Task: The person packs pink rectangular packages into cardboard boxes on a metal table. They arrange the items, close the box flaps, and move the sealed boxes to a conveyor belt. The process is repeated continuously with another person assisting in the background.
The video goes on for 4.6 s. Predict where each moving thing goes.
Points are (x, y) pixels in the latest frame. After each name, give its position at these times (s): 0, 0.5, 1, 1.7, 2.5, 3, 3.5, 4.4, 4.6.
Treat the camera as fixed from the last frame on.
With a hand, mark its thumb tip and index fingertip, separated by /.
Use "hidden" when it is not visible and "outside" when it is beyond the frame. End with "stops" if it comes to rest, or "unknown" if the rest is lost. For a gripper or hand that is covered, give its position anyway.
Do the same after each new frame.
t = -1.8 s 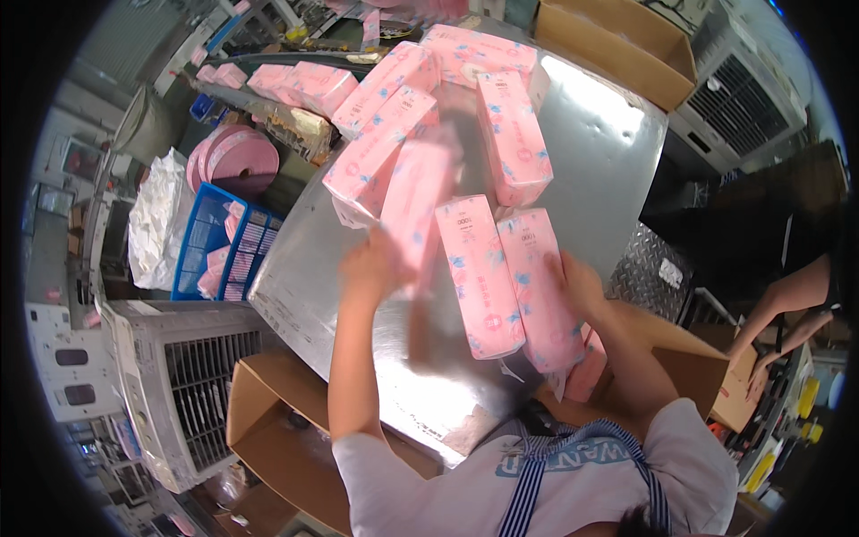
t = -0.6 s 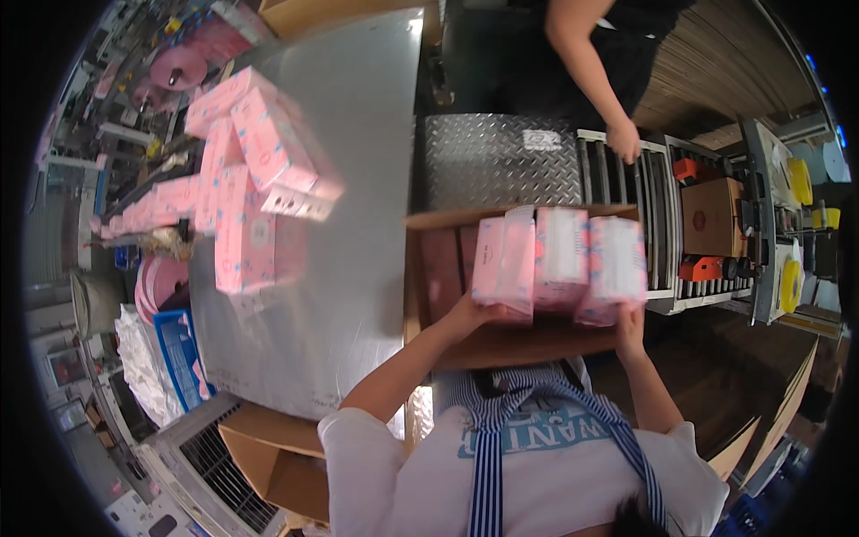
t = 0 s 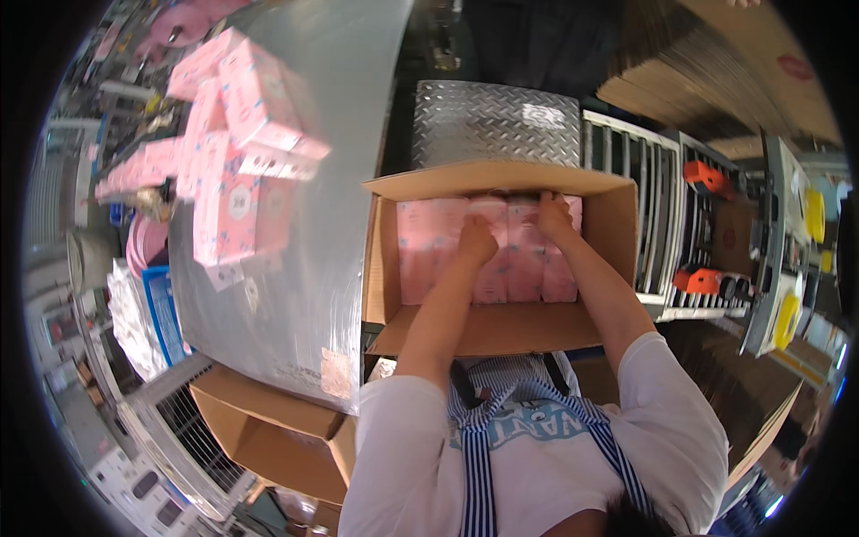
pink tissue pack: (486, 252) (490, 278) (490, 278) (490, 278) (490, 278) hidden hidden hidden hidden
pink tissue pack: (525, 252) (521, 280) (521, 280) (521, 280) (521, 280) hidden hidden hidden hidden
pink tissue pack: (560, 255) (511, 308) (511, 308) (511, 308) hidden hidden hidden hidden hidden
small clear plastic hooks: hidden hidden (326, 399) (307, 348) (287, 440) hidden hidden hidden hidden
pink tissue pack: hidden hidden hidden (264, 232) (311, 223) (275, 280) (251, 259) (265, 303) (256, 348)
pink tissue pack: hidden hidden hidden hidden hidden (177, 213) (177, 206) (235, 340) (235, 383)
pink tissue pack: hidden hidden hidden hidden (216, 178) (193, 192) (229, 218) (257, 281) (243, 319)
pink tissue pack: hidden hidden hidden hidden (287, 108) (287, 108) (287, 108) (304, 234) (261, 275)
left hand: (491, 237)/(488, 224) (279, 377)/(273, 370) (322, 391)/(327, 395) (304, 363)/(310, 366) (273, 437)/(282, 438) (297, 327)/(249, 312) (213, 234)/(184, 225) (245, 338)/(249, 327) (251, 377)/(258, 367)
right hand: (533, 220)/(548, 200) (576, 237)/(576, 216) (522, 252)/(515, 249) (330, 346)/(327, 334) (352, 211)/(323, 201) (265, 189)/(233, 159) (289, 236)/(282, 169) (302, 246)/(314, 225) (257, 271)/(257, 248)

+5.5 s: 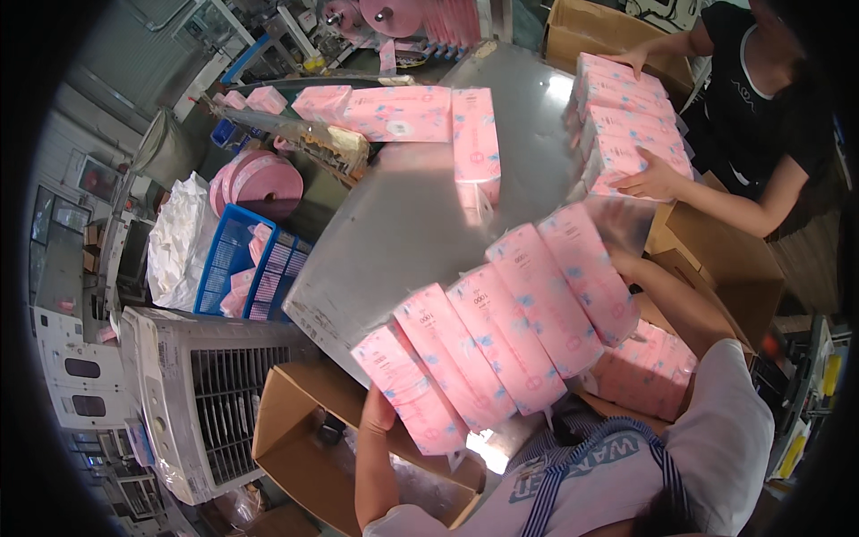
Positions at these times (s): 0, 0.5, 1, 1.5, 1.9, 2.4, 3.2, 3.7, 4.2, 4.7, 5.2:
cardboard box with red logo: (658, 356) (658, 356) (658, 356) (658, 356) (664, 374) (694, 381) (701, 385) (728, 375) (763, 375) (775, 379) (776, 395)
pink tissue pack: (454, 356) (436, 348) (627, 348) (611, 355) (611, 355) (611, 355) hidden hidden hidden hidden hidden
pink tissue pack: (409, 389) (403, 403) (604, 336) (591, 346) (586, 337) (586, 337) hidden hidden hidden hidden hidden
pink tissue pack: (506, 338) (513, 327) (674, 368) (658, 372) (658, 372) (658, 372) hidden hidden hidden hidden hidden
pink tissue pack: (544, 298) (571, 302) (706, 376) (683, 383) (683, 383) (683, 383) hidden hidden hidden hidden hidden
pink tissue pack: (588, 273) (655, 312) (739, 402) (704, 396) (711, 393) (711, 393) hidden hidden hidden hidden hidden
left hand: (380, 368)/(398, 357) (418, 354)/(429, 337) (592, 330)/(592, 333) (611, 345)/(612, 333) (573, 387)/(563, 381) (620, 337)/(610, 315) (648, 372)/(630, 346) (685, 361)/(671, 353) (741, 355)/(737, 330) (738, 381)/(734, 364) (596, 377)/(589, 369)
right hand: (586, 255)/(575, 255) (649, 303)/(635, 295) (731, 408)/(723, 398) (711, 379)/(717, 364) (722, 400)/(729, 396) (719, 407)/(727, 402) (736, 367)/(747, 357) (753, 365)/(756, 365) (767, 382)/(773, 380) (750, 394)/(761, 389) (748, 440)/(757, 436)

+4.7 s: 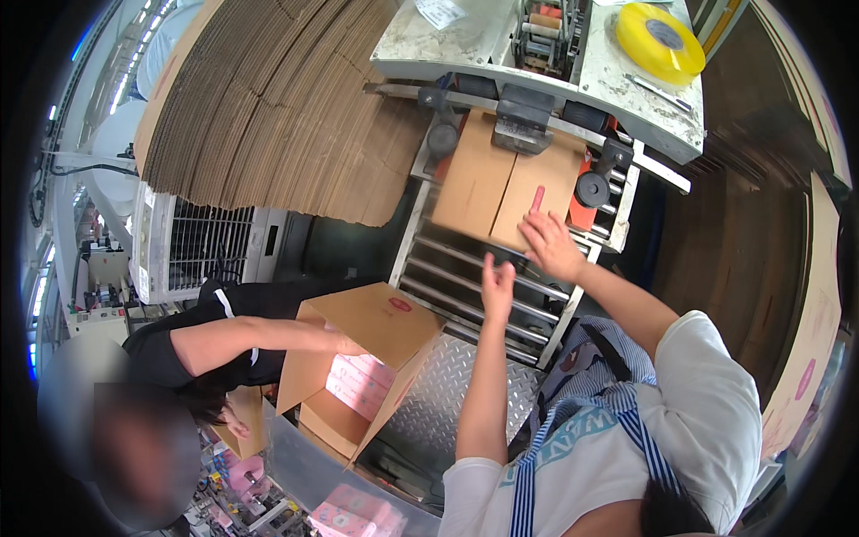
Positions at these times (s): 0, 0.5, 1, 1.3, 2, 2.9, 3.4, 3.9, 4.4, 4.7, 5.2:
cardboard box with red logo: (507, 181) (540, 152) (540, 152) hidden hidden hidden hidden hidden hidden hidden hidden
cardboard box with red logo: (805, 329) (805, 329) (801, 340) (790, 343) (603, 466) (459, 477) (447, 486) (484, 475) (472, 469) (472, 473) (454, 449)
left hand: (508, 269)/(488, 260) (496, 424)/(491, 420) (471, 433)/(474, 431) (510, 400)/(503, 385) (494, 516)/(489, 517) (422, 487)/(393, 465) (385, 478)/(379, 477) (430, 491)/(425, 491) (473, 494)/(454, 479) (478, 488)/(457, 486) (412, 505)/(395, 501)
right hand: (528, 254)/(523, 225) (610, 231)/(609, 204) (774, 356)/(794, 353) (742, 417)/(755, 402) (677, 486)/(676, 487) (498, 477)/(480, 480) (509, 513)/(504, 517) (527, 462)/(532, 448) (492, 463)/(466, 462) (485, 461)/(473, 459) (540, 358)/(543, 360)

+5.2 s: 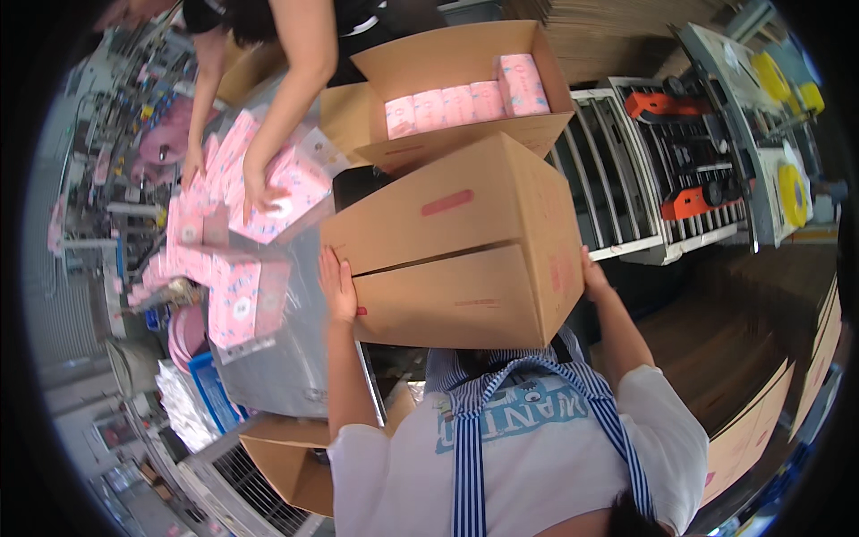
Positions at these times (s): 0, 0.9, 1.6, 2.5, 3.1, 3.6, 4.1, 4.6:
cardboard box with red logo: (450, 248) (481, 270) (469, 259) (425, 256) stops
pink tissue pack: hidden (248, 313) (248, 313) (271, 325) (409, 270) (410, 273) (355, 287) (355, 287)
pink tissue pack: hidden (208, 259) (208, 259) (258, 301) (429, 254) (431, 264) (385, 274) (385, 274)
pink tissue pack: hidden hidden hidden (216, 254) (216, 254) (216, 254) (289, 274) (304, 285)
pink tissue pack: hidden hidden hidden (234, 200) (234, 200) (234, 200) (234, 200) (267, 196)
left hand: (353, 262)/(333, 246) (366, 292)/(362, 295) (319, 290)/(313, 265) (267, 330)/(288, 327) (418, 282)/(402, 254) (400, 277)/(400, 275) (275, 270)/(265, 264) (221, 259)/(199, 258)
right hand: (587, 247)/(573, 258) (588, 244)/(607, 207) (565, 217)/(575, 186) (285, 298)/(282, 267) (448, 252)/(450, 242) (455, 291)/(464, 277) (256, 187)/(229, 198) (244, 220)/(242, 179)

